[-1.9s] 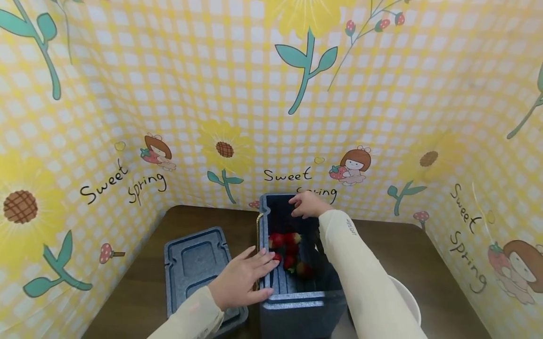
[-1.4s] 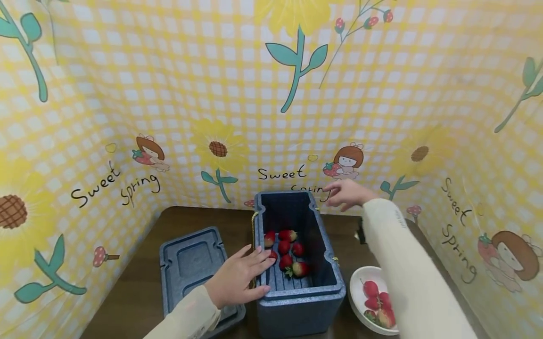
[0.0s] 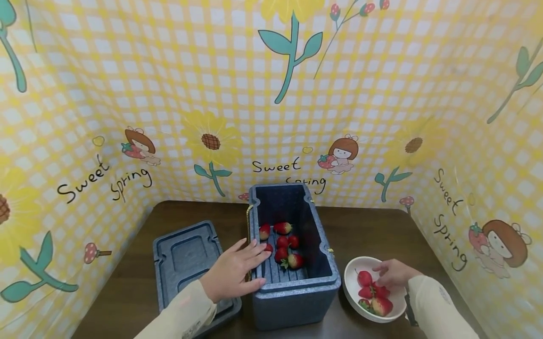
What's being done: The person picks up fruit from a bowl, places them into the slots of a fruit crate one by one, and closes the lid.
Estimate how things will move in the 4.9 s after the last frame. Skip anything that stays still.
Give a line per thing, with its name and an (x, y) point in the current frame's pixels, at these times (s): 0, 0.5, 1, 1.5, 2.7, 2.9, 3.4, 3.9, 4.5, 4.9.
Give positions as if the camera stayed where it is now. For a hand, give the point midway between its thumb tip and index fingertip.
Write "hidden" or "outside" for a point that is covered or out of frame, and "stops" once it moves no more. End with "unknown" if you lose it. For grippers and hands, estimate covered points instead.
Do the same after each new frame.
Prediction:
plump red strawberry: (381, 292) (381, 292) (373, 290) (371, 282) (362, 218) (355, 211) (336, 201) (310, 189) (277, 187) (267, 191)
right hand: (363, 276) (361, 284) (361, 292) (359, 283) (348, 218) (342, 212) (325, 201) (302, 190) (269, 186) (260, 191)

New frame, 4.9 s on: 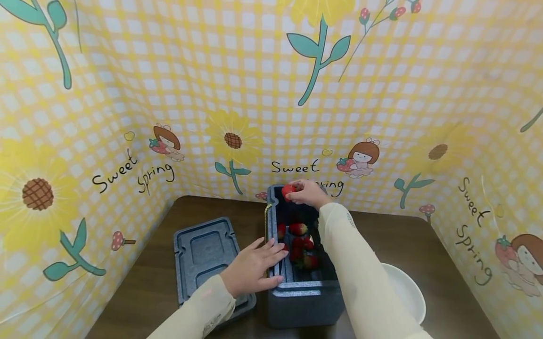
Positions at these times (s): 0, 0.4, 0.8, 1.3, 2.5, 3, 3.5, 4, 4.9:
plump red strawberry: (288, 191) (286, 206) (288, 219) (291, 238) stops
right hand: (279, 191) (277, 207) (278, 219) (274, 213) (389, 229) (384, 241) (374, 270) (374, 294) (360, 298)

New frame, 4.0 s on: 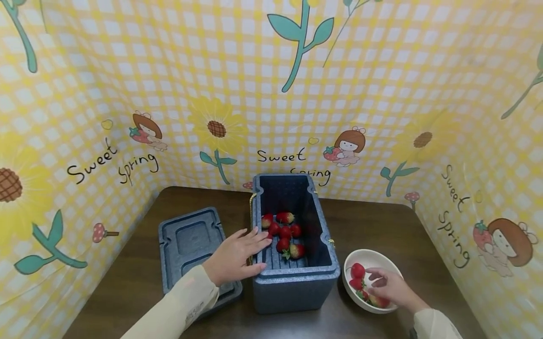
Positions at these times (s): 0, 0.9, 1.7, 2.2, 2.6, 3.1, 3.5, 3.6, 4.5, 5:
small red fruit: (356, 283) (354, 281) (353, 278) (354, 270) (355, 262) (356, 244) (349, 225) (347, 220) (339, 192) (331, 179)
right hand: (357, 281) (344, 285) (337, 280) (337, 272) (339, 263) (340, 243) (334, 225) (333, 221) (325, 193) (317, 181)

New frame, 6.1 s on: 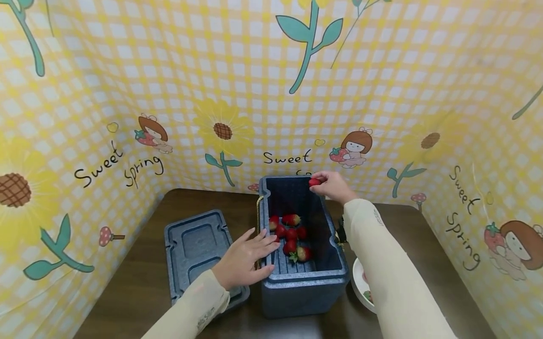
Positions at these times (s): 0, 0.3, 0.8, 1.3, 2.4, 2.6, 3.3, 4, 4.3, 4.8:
small red fruit: (315, 182) (304, 179) (286, 182) (281, 188) (280, 210) (280, 210) (289, 220) stops
right hand: (300, 183) (291, 180) (274, 184) (269, 190) (271, 208) (271, 207) (296, 188) (373, 217) (368, 236) (365, 266)

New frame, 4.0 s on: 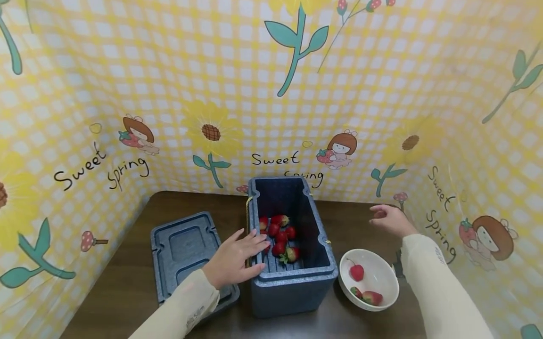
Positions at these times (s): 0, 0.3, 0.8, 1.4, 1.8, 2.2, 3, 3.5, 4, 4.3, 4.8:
red cherry with thin stem: (356, 272) (356, 272) (356, 272) (356, 272) (349, 273) (348, 271) (356, 260) (363, 242) (362, 223) (360, 220) (349, 210)
right hand: (358, 216) (354, 234) (351, 264) (346, 272) (336, 274) (333, 273) (342, 261) (348, 245) (348, 227) (346, 221) (336, 213)

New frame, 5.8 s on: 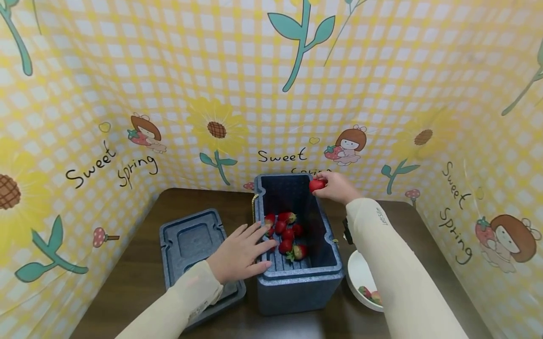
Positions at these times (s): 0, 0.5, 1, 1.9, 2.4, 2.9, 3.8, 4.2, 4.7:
red cherry with thin stem: (316, 186) (311, 184) (288, 182) (282, 200) (276, 207) (273, 217) stops
right hand: (304, 186) (297, 184) (275, 184) (271, 202) (266, 208) (268, 206) (338, 212) (357, 263) (356, 284)

